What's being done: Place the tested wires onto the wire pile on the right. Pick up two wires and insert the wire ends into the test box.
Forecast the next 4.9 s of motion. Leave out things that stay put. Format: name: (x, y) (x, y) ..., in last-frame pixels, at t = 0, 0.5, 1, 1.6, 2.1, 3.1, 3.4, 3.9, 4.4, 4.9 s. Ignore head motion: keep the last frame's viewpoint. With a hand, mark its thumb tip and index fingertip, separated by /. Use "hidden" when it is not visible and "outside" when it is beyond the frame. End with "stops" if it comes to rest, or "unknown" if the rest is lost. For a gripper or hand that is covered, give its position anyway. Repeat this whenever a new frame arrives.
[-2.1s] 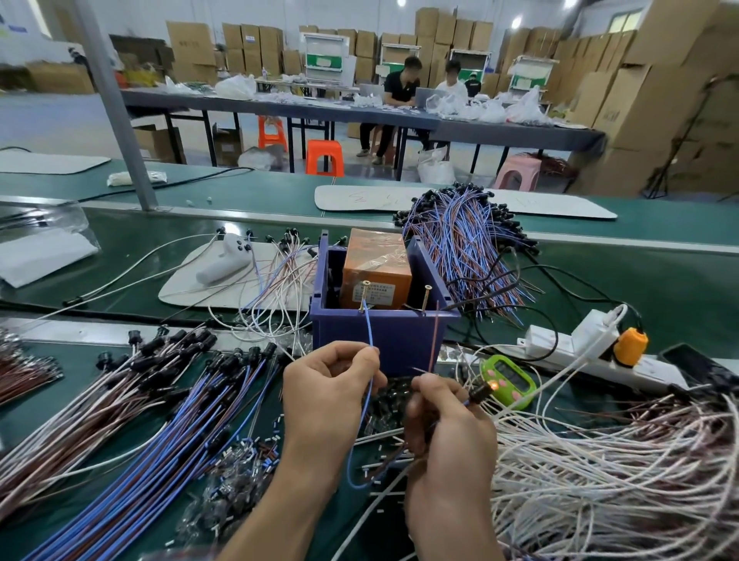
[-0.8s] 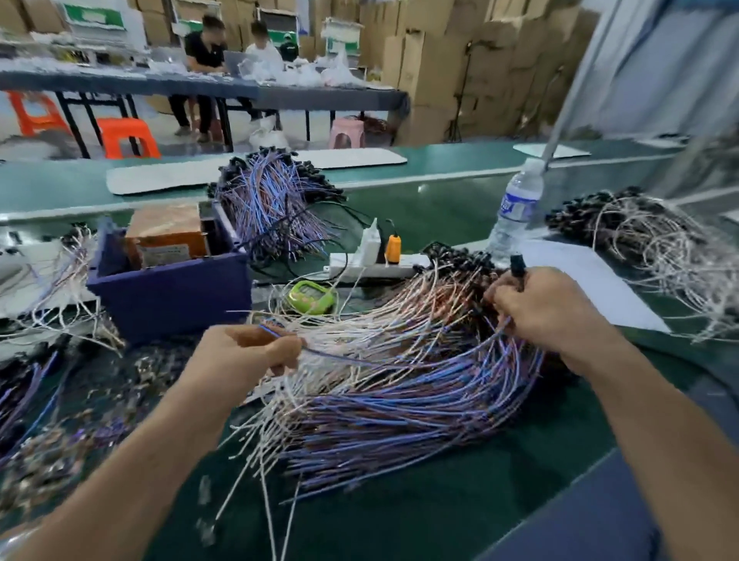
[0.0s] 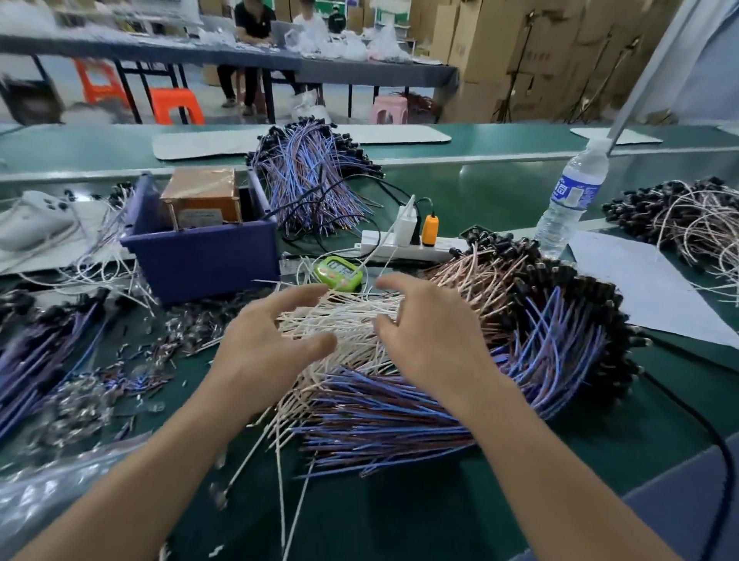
blue and brown wire pair with bulb socket: hidden hidden hidden (53, 340) (177, 350) (158, 360) (156, 363) (223, 387) (218, 334) (202, 375)
left hand: (336, 338)/(329, 282) (86, 341)/(102, 334) (19, 359)/(11, 331) (15, 356)/(19, 337) (117, 367)/(117, 351) (102, 361)/(101, 353) (80, 359)/(86, 354) (148, 361)/(148, 352) (212, 283)/(213, 287) (171, 277)/(180, 278)
right hand: (370, 313)/(370, 271) (146, 344)/(136, 346) (71, 312)/(92, 336) (75, 287)/(61, 289) (256, 261)/(238, 280) (177, 353)/(165, 380) (174, 358)/(162, 389) (212, 319)/(186, 339) (207, 275)/(182, 297) (252, 274)/(224, 289)

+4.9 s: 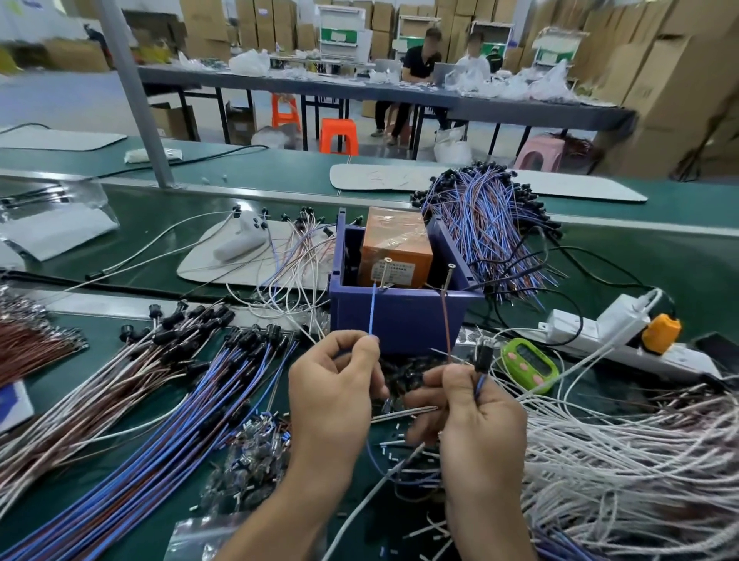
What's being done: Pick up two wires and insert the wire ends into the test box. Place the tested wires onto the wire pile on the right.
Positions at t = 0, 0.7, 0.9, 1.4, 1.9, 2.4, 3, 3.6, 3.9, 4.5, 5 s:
blue and brown wire pair with bulb socket: (387, 474) (401, 472) (403, 472) (406, 469) (398, 487) (444, 485) outside hidden hidden hidden hidden
left hand: (369, 339)/(383, 348) (376, 334)/(388, 347) (378, 335)/(388, 347) (378, 338)/(390, 351) (403, 357)/(411, 354) (364, 342)/(357, 370) (590, 548)/(587, 550) outside/(643, 548) (534, 478)/(536, 481) (236, 376)/(233, 373) (219, 370)/(229, 357)
right hand: (456, 358)/(425, 372) (469, 355)/(435, 373) (468, 354)/(436, 369) (471, 348)/(444, 362) (416, 378)/(396, 402) (547, 370)/(500, 411) outside outside (567, 469)/(611, 519) (306, 405)/(284, 393) (252, 347)/(277, 366)

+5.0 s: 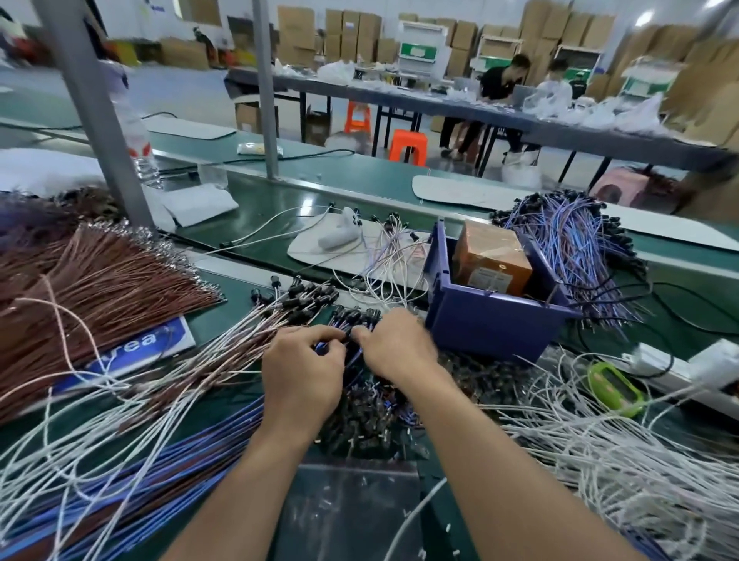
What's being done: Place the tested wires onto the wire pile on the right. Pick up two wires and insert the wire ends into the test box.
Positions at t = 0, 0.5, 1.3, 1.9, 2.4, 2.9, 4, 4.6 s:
blue and brown wire pair with bulb socket: hidden hidden (382, 345) (469, 428) (494, 497) (527, 512) (518, 507) (530, 465)
left hand: (337, 337)/(345, 327) (318, 353)/(343, 337) (382, 352)/(385, 326) (397, 410)/(414, 407) (445, 427)/(446, 416) (376, 351)/(381, 341) (373, 343)/(381, 346) (503, 350)/(513, 347)
right hand: (357, 325)/(378, 344) (354, 361)/(345, 359) (438, 307)/(430, 310) (577, 358)/(542, 369) (447, 403)/(418, 403) (472, 391)/(461, 416) (460, 396)/(455, 413) (509, 361)/(501, 356)

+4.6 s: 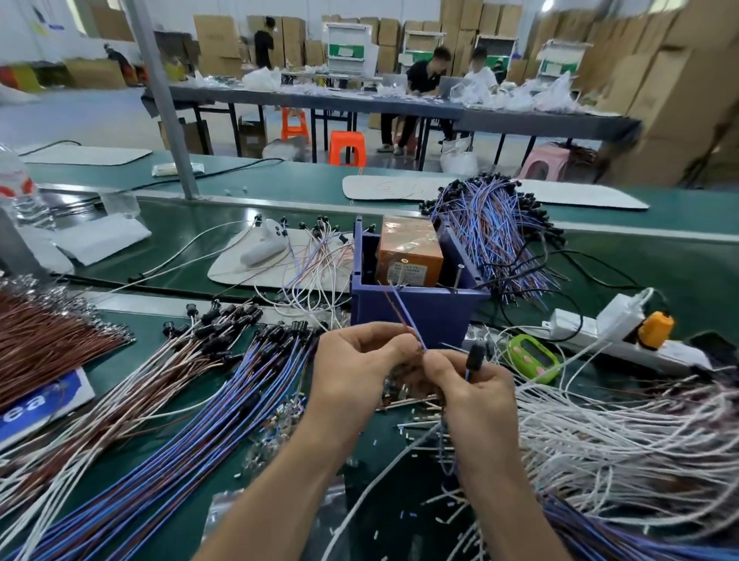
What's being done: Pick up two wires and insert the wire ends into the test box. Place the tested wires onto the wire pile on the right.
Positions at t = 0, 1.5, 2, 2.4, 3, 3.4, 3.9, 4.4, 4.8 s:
blue and brown wire pair with bulb socket: (446, 453) (429, 450) (433, 455) (434, 456) (455, 481) (513, 393) outside hidden hidden
left hand: (414, 343)/(419, 340) (393, 328)/(404, 341) (395, 327)/(406, 340) (395, 327)/(407, 337) (404, 336)/(420, 348) (379, 331)/(397, 374) (558, 466)/(557, 481) outside/(618, 541) outside
right hand: (421, 353)/(408, 351) (478, 347)/(451, 352) (464, 346)/(445, 355) (475, 349)/(454, 359) (430, 351)/(410, 385) (700, 368)/(636, 394) outside outside outside

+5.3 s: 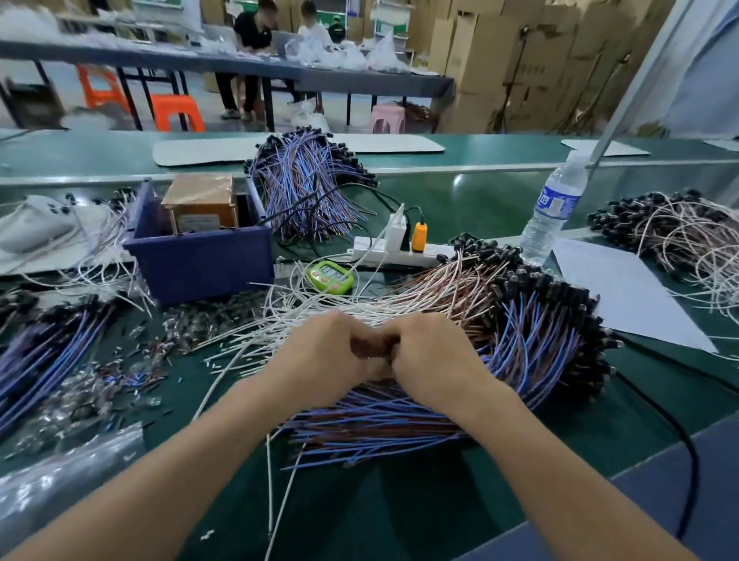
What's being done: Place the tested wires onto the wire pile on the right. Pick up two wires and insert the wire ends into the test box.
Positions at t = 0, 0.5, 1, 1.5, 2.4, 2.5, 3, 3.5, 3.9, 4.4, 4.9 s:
blue and brown wire pair with bulb socket: hidden hidden hidden hidden (50, 303) (91, 318) (161, 345) (193, 416) (212, 408) (137, 354) (203, 423)
left hand: (389, 368)/(390, 358) (136, 325)/(146, 318) outside outside/(5, 329) (62, 315)/(49, 299) (101, 328)/(89, 305) (67, 343)/(48, 327) (110, 351)/(96, 337) (41, 331)/(43, 295) (99, 346)/(101, 322) (113, 325)/(105, 308)
right hand: (393, 350)/(380, 351) (164, 334)/(149, 340) (96, 339)/(55, 325) (52, 326)/(47, 324) (103, 249)/(122, 218) (122, 251)/(124, 243) (217, 276)/(193, 293) (124, 347)/(101, 362) (149, 345)/(128, 360) (114, 352)/(134, 368) (148, 319)/(138, 350)

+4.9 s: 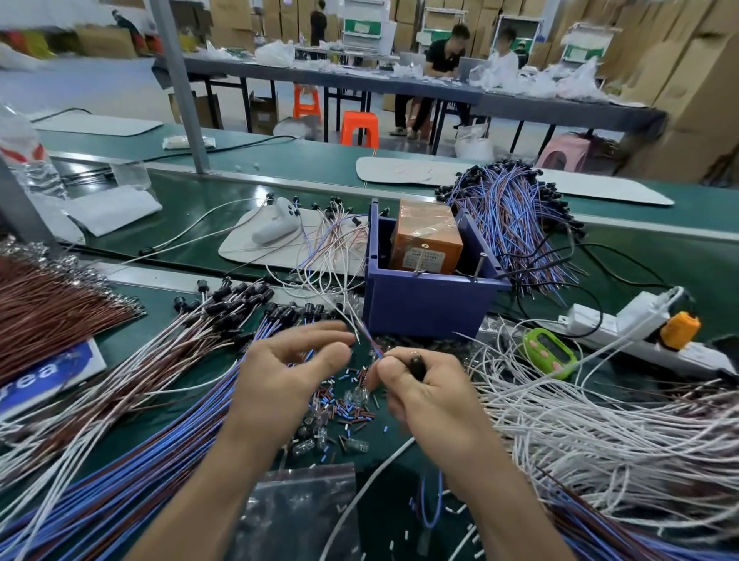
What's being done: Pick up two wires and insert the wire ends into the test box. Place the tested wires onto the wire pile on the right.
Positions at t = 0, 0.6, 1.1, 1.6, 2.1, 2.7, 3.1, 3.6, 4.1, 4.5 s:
blue and brown wire pair with bulb socket: (430, 515) (423, 520) (416, 454) (422, 450) (428, 445) (428, 442) (432, 452) (549, 457) outside hidden
left hand: (355, 358)/(357, 341) (369, 360)/(371, 350) (383, 282)/(394, 294) (410, 292)/(419, 300) (421, 295)/(426, 305) (405, 293)/(415, 301) (437, 315)/(449, 316) (493, 337)/(500, 341) (635, 508)/(604, 519) (647, 504)/(607, 514)
right hand: (383, 360)/(373, 395) (378, 370)/(365, 397) (464, 332)/(438, 337) (476, 331)/(451, 338) (472, 329)/(448, 334) (465, 328)/(446, 329) (440, 339)/(429, 354) (638, 363)/(597, 404) outside outside

